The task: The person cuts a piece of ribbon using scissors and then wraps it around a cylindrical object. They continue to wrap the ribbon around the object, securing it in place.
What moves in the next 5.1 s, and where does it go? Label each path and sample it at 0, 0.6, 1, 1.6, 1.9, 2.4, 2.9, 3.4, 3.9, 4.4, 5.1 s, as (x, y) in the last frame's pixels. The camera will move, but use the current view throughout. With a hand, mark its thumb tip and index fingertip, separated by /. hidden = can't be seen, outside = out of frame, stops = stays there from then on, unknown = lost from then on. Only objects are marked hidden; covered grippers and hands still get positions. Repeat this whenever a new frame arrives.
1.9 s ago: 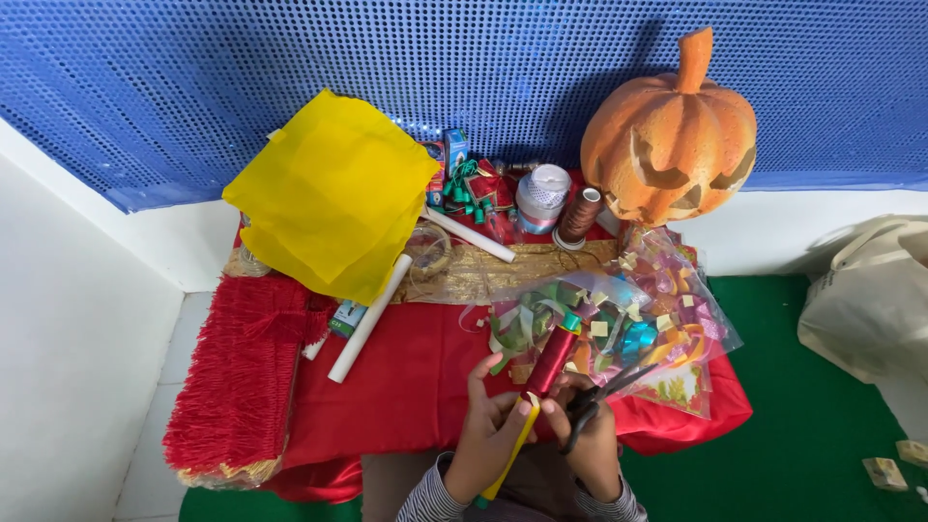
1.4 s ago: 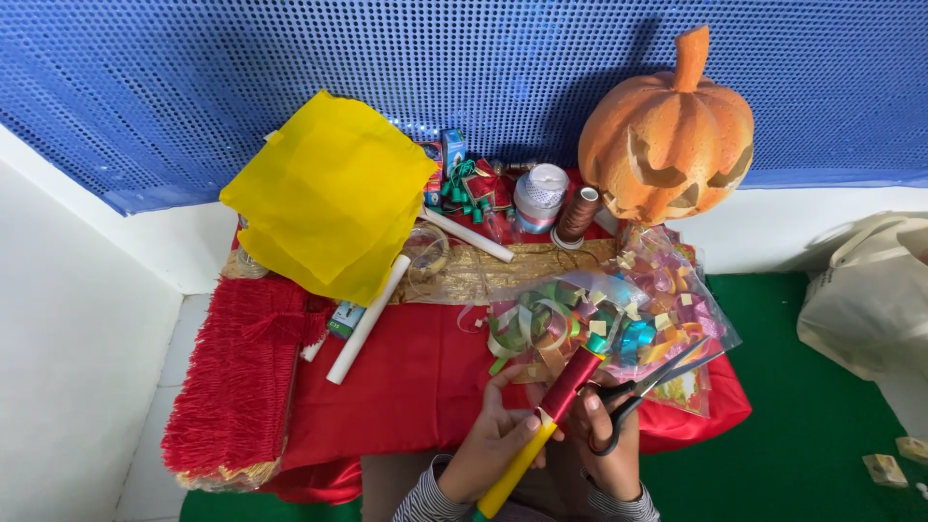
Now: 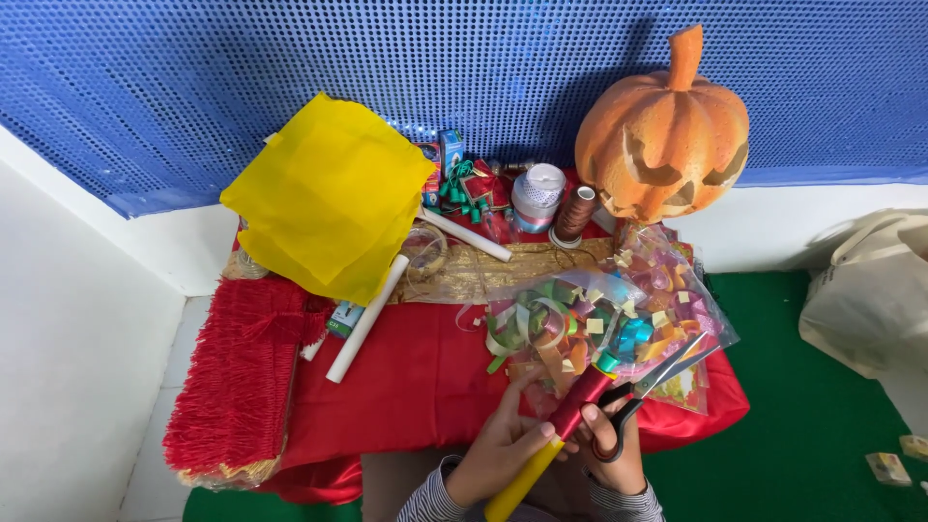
red and yellow wrapped tube: (554, 436) (552, 437) (547, 426) (545, 421) (491, 407) (423, 387) (443, 393) (408, 366) (415, 362) (411, 371) (412, 376)
black-handled scissors: (638, 391) (636, 389) (632, 387) (631, 385) (606, 391) (477, 428) (474, 437) (453, 412) (463, 392) stops
left hand: (555, 423)/(544, 367) (549, 421)/(548, 368) (556, 425)/(527, 349) (540, 472)/(531, 455) (509, 445)/(501, 450) (469, 421)/(446, 413) (469, 409)/(458, 403) (436, 389)/(419, 387) (425, 381)/(418, 394) (419, 388)/(413, 408) (419, 397)/(414, 393)
right hand: (585, 403)/(593, 411) (582, 402)/(589, 433) (576, 394)/(587, 413) (576, 396)/(606, 423) (566, 409)/(543, 370) (447, 457)/(461, 465) (451, 459)/(462, 435) (471, 443)/(476, 390) (478, 417)/(487, 380) (468, 427)/(474, 388) (478, 450)/(473, 418)

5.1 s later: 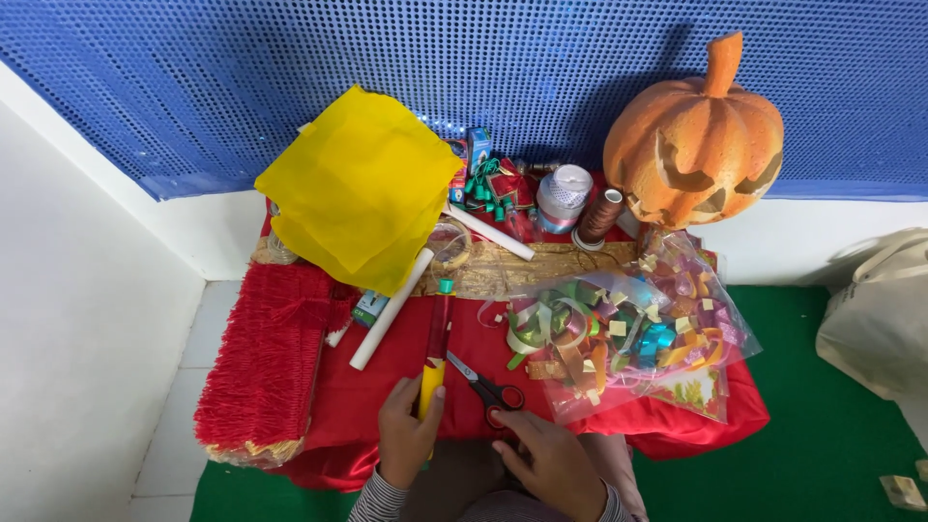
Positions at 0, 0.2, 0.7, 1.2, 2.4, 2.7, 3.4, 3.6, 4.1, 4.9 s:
right hand: (497, 444)/(493, 413) (488, 454)/(483, 422) (494, 466)/(490, 447) (489, 436)/(494, 398) (480, 405)/(502, 360) (482, 408)/(501, 368) (468, 445)/(482, 393) (488, 441)/(505, 399) (503, 418)/(530, 381) (516, 407)/(554, 357)

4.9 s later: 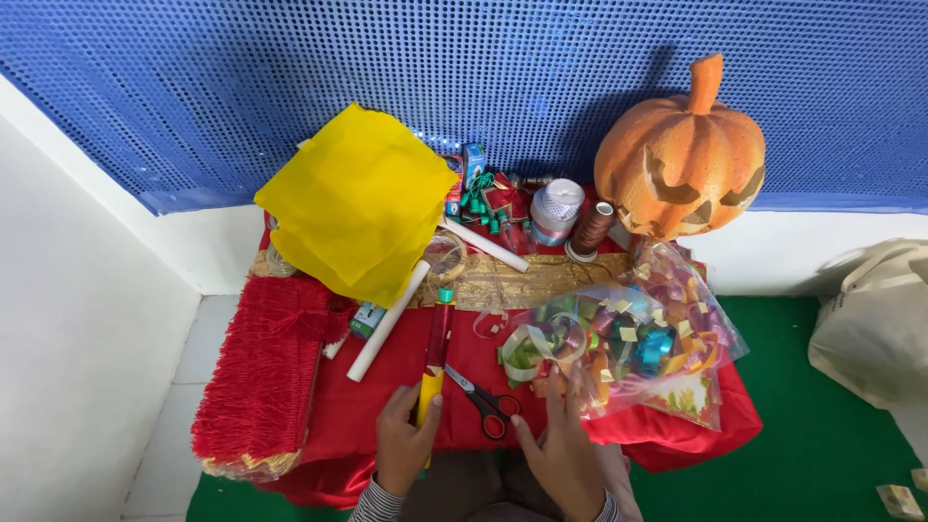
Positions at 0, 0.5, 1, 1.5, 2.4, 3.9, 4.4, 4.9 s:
red and yellow wrapped tube: (432, 378) (433, 381) (432, 380) (433, 381) (437, 396) (488, 403) (445, 410) (373, 407)
purple ribbon strip: hidden hidden hidden hidden (513, 398) (518, 413) (488, 437) (446, 427)
left hand: (438, 396)/(434, 386) (440, 398)/(436, 390) (438, 398)/(434, 389) (439, 398)/(435, 390) (434, 404)/(454, 404) (492, 418)/(499, 414) (445, 430)/(458, 417) (371, 423)/(395, 412)
right hand: (514, 416)/(550, 366) (531, 381)/(554, 350) (530, 388)/(553, 360) (514, 435)/(535, 394) (474, 493)/(476, 427) (515, 440)/(502, 402) (502, 428)/(508, 385) (499, 421)/(512, 381)

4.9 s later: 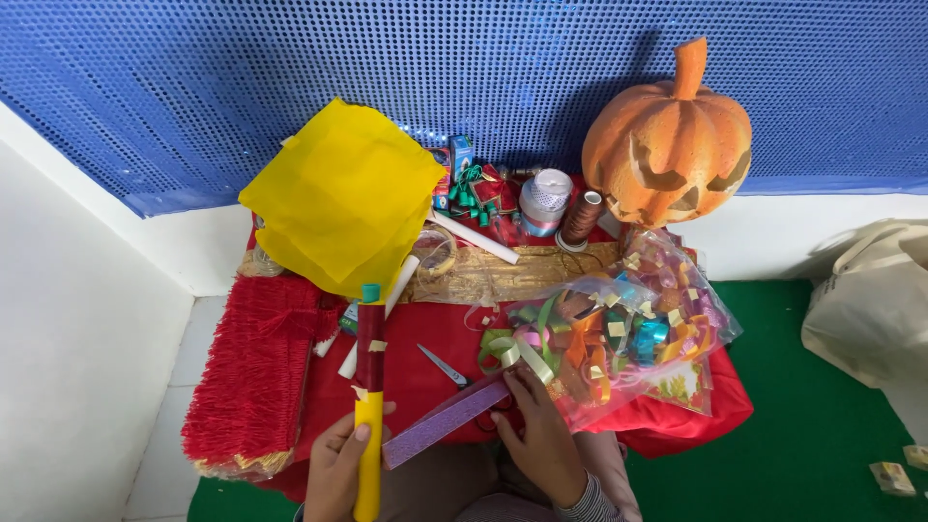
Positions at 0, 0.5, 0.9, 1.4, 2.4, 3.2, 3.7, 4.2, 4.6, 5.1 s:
red and yellow wrapped tube: (368, 403) (271, 412) (289, 407) (308, 403) (397, 409) (401, 414) (406, 414) (488, 449) (497, 461) (511, 457)
purple ribbon strip: (442, 421) (388, 440) (380, 443) (388, 438) (426, 427) (456, 438) (558, 455) (559, 488) (545, 439) (548, 428)
left hand: (366, 419)/(391, 407) (264, 432)/(307, 412) (280, 418)/(318, 407) (304, 419)/(332, 405) (394, 429)/(418, 413) (402, 432)/(412, 416) (402, 431)/(409, 411) (484, 465)/(504, 464) (493, 473)/(512, 477) (509, 469)/(528, 475)
right hand: (494, 413)/(507, 373) (498, 411)/(515, 369) (511, 430)/(519, 387) (462, 437)/(461, 406) (433, 425)/(456, 426) (494, 412)/(495, 413) (682, 453)/(684, 457) (585, 444)/(586, 450) (543, 429)/(544, 431) (550, 416)/(556, 410)

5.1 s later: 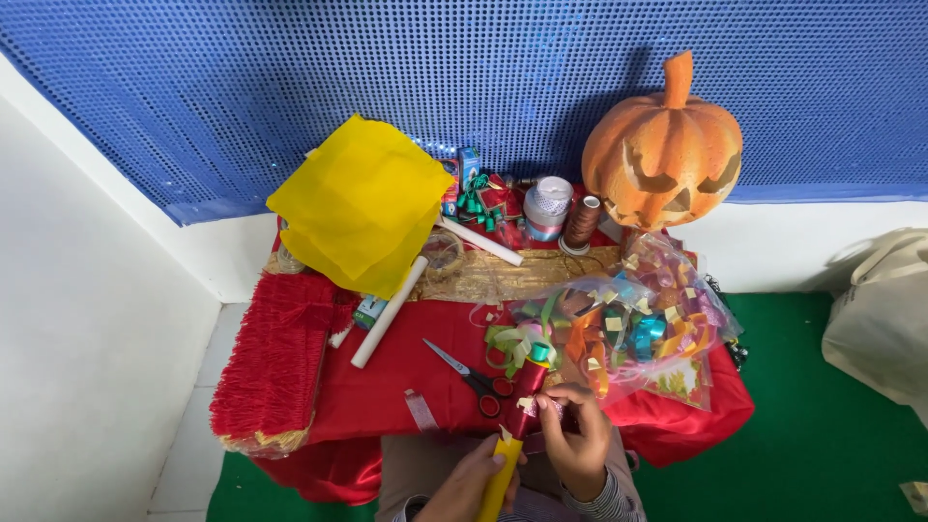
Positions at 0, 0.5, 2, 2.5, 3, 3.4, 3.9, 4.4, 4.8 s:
red and yellow wrapped tube: (509, 442) (528, 444) (531, 452) (526, 451) (526, 452) (529, 452) (533, 452) stops
purple ribbon strip: (542, 412) (543, 405) (537, 426) (542, 427) (551, 436) (550, 437) (551, 433) (556, 433) (562, 433)
left hand: (506, 453)/(525, 460) (524, 460)/(544, 464) (535, 432)/(527, 390) (523, 427)/(523, 390) (524, 434)/(523, 393) (532, 441)/(526, 396) (537, 437)/(533, 394) stops
right hand: (543, 400)/(549, 394) (555, 390)/(539, 382) (538, 409)/(532, 404) (542, 420)/(543, 420) (543, 437)/(552, 432) (547, 429)/(555, 435) (549, 423)/(555, 432) stops

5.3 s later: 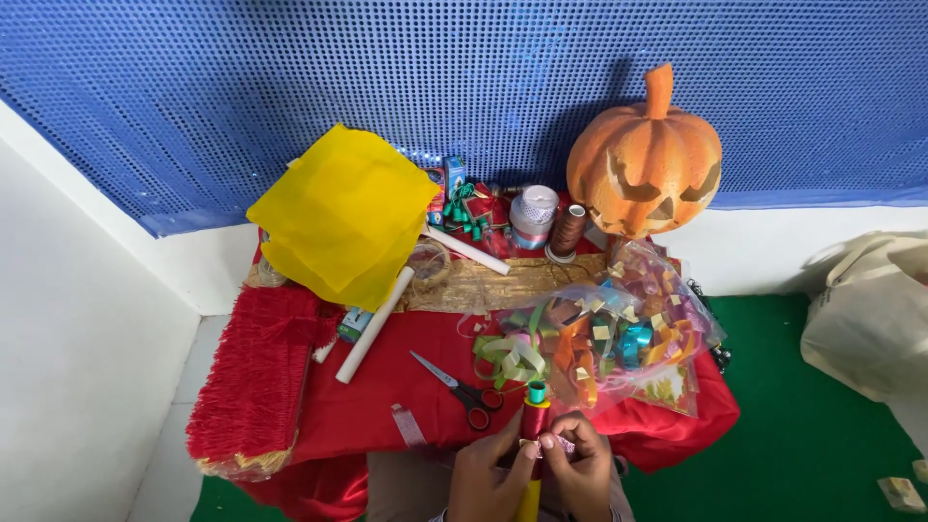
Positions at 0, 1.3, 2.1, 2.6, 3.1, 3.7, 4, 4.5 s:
left hand: (532, 445)/(530, 408) (534, 440)/(528, 405) (527, 437)/(520, 409) (527, 438)/(529, 417) (525, 436)/(520, 442) (517, 436)/(540, 428) (521, 427)/(520, 441) (525, 431)/(526, 443)
right hand: (543, 434)/(551, 442) (546, 431)/(551, 440) (547, 430)/(546, 435) (544, 429)/(544, 437) (540, 439)/(545, 443) (537, 437)/(541, 437) (539, 433)/(538, 418) (541, 436)/(525, 423)

